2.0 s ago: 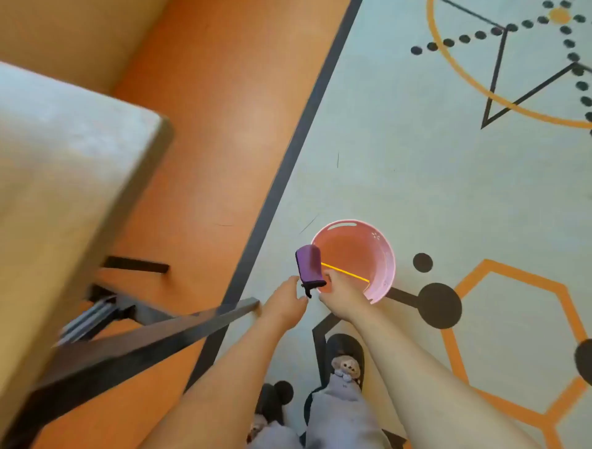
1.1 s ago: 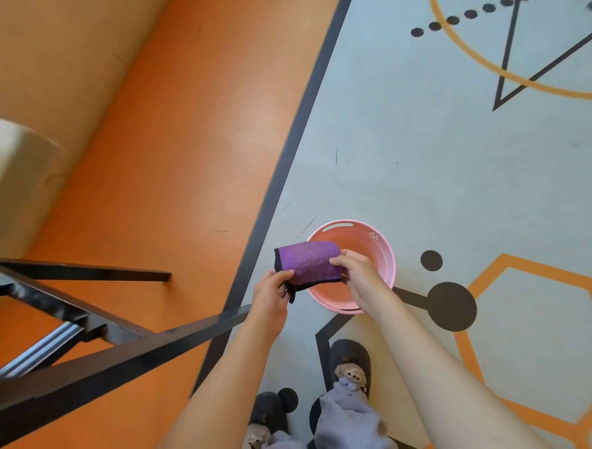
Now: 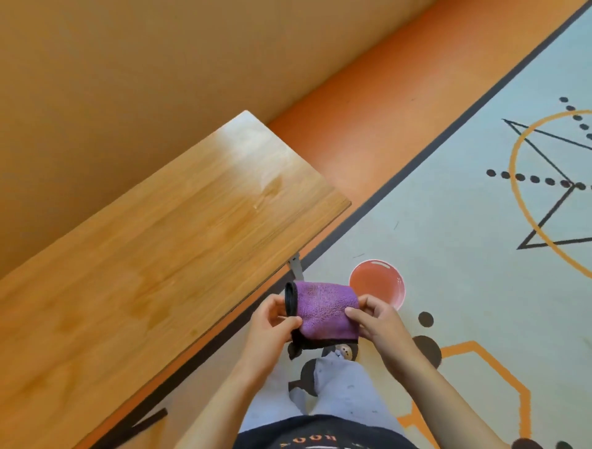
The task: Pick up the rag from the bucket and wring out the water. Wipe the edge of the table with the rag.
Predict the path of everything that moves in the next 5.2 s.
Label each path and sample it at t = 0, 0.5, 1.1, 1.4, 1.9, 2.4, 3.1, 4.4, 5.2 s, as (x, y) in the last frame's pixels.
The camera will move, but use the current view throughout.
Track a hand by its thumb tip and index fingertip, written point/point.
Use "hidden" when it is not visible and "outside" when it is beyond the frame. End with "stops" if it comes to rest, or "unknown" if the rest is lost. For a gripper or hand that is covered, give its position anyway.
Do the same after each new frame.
purple rag with black trim: (323, 313) (164, 396) outside outside outside outside outside outside outside
left hand: (297, 319)/(300, 308) (139, 418)/(141, 398) outside outside outside outside outside outside outside
right hand: (343, 311)/(345, 313) (188, 385)/(184, 384) outside outside outside outside outside outside outside

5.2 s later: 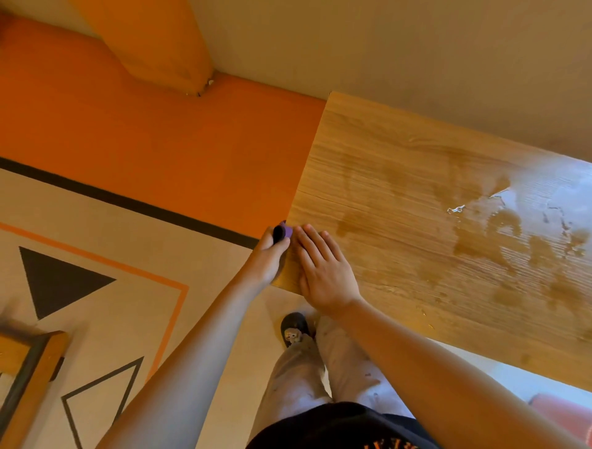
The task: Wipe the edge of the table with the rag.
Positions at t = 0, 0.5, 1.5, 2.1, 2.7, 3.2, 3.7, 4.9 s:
purple rag with black trim: (281, 234) (287, 212) (308, 156) (317, 135) (317, 128) (271, 248) (289, 328) (364, 324)
left hand: (287, 234)/(288, 222) (296, 214)/(293, 199) (318, 146)/(321, 142) (327, 123)/(329, 119) (326, 116)/(328, 110) (278, 237)/(286, 222) (278, 330)/(282, 309) (308, 240)/(308, 212)
right hand: (300, 267)/(296, 238) (298, 268)/(296, 239) (294, 211)/(309, 190) (294, 212)/(311, 188) (294, 212)/(309, 187) (297, 215)/(306, 191) (303, 342)/(286, 354) (365, 317)/(368, 315)

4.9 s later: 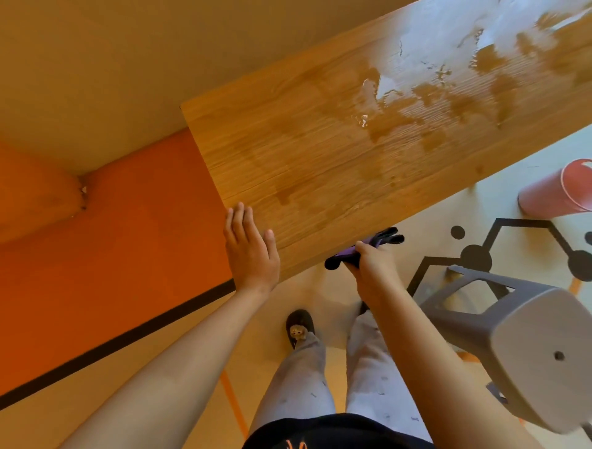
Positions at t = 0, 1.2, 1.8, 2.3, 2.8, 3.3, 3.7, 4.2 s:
purple rag with black trim: (363, 250) (366, 245) (406, 225) (380, 238) (464, 192) (505, 173) (460, 197) (555, 147)
left hand: (266, 229)/(247, 209) (267, 230)/(249, 210) (267, 230)/(249, 211) (268, 231)/(247, 211) (403, 239)/(395, 201) (387, 259)/(393, 211) (392, 259)/(392, 211) (414, 254)/(394, 216)
right hand: (358, 244)/(359, 241) (370, 228)/(373, 229) (411, 209)/(416, 207) (385, 221)/(389, 219) (471, 178)/(474, 178) (513, 156)/(515, 156) (462, 183)/(465, 181) (563, 128)/(566, 129)

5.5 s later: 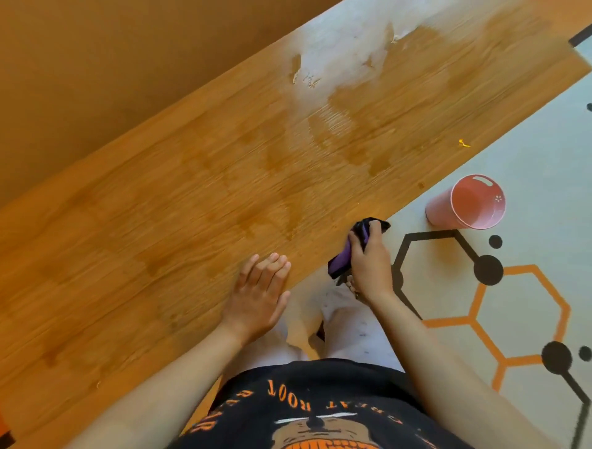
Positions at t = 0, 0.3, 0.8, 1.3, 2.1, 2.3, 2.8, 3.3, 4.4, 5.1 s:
purple rag with black trim: (355, 248) (449, 178) (386, 226) (426, 197) (487, 152) (457, 174) (516, 127) (471, 162) (579, 83) (568, 21)
left hand: (286, 292)/(283, 262) (290, 287)/(282, 259) (289, 286)/(283, 259) (360, 234)/(360, 201) (405, 218)/(401, 193) (406, 217)/(404, 191) (410, 217)/(403, 192) (412, 217)/(404, 189) (548, 94)/(529, 73) (547, 88)/(528, 74)
right hand: (353, 231)/(360, 230) (451, 163)/(455, 164) (386, 211)/(390, 210) (429, 184)/(432, 185) (486, 139)/(490, 142) (449, 164)/(456, 164) (520, 114)/(524, 117) (469, 147)/(480, 149) (582, 64)/(584, 70) (572, 33)/(553, 18)

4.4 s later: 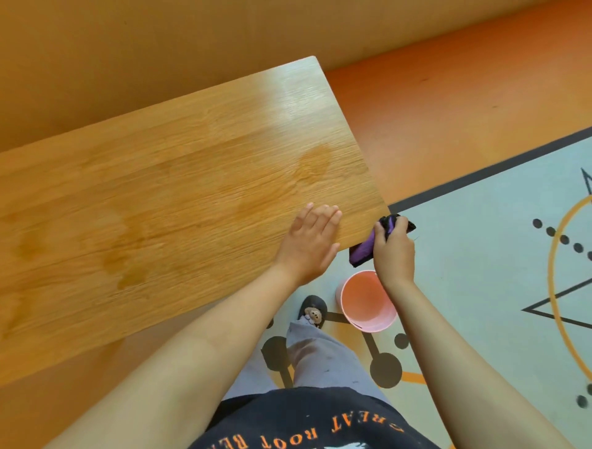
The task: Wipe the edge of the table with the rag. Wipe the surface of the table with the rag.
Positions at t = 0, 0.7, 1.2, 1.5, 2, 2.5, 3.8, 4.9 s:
purple rag with black trim: (377, 240) (375, 175) (389, 195) (351, 132) (350, 121) (304, 52) (265, 65) (175, 94)
left hand: (334, 245)/(330, 216) (338, 239)/(332, 216) (339, 241)/(332, 216) (339, 242)/(332, 218) (294, 115)/(285, 89) (295, 121)/(284, 97) (230, 129)/(211, 115) (229, 135)/(210, 111)
right hand: (378, 223)/(387, 227) (374, 189)/(366, 167) (384, 211)/(374, 197) (346, 143)/(344, 129) (344, 133)/(340, 119) (308, 62)/(298, 43) (270, 64)/(270, 74) (180, 96)/(185, 101)

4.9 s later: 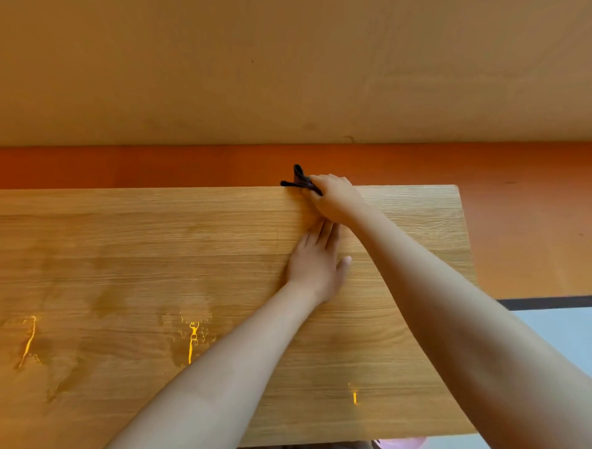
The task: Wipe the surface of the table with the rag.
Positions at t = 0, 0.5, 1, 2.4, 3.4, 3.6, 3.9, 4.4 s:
purple rag with black trim: (302, 181) (369, 182) (280, 184) (198, 183) (202, 184) (129, 184) (20, 185) (162, 183)
left hand: (349, 251)/(335, 214) (350, 250)/(338, 212) (189, 252)/(176, 219) (162, 253)/(152, 218) (33, 258)/(30, 225) outside/(4, 240) outside/(1, 240) (4, 271)/(3, 237)
right hand: (308, 187)/(308, 189) (368, 185)/(369, 182) (277, 189)/(280, 181) (195, 188)/(206, 188) (197, 186)/(212, 183) (119, 188)/(139, 186) (7, 190)/(35, 188) (155, 187)/(173, 183)

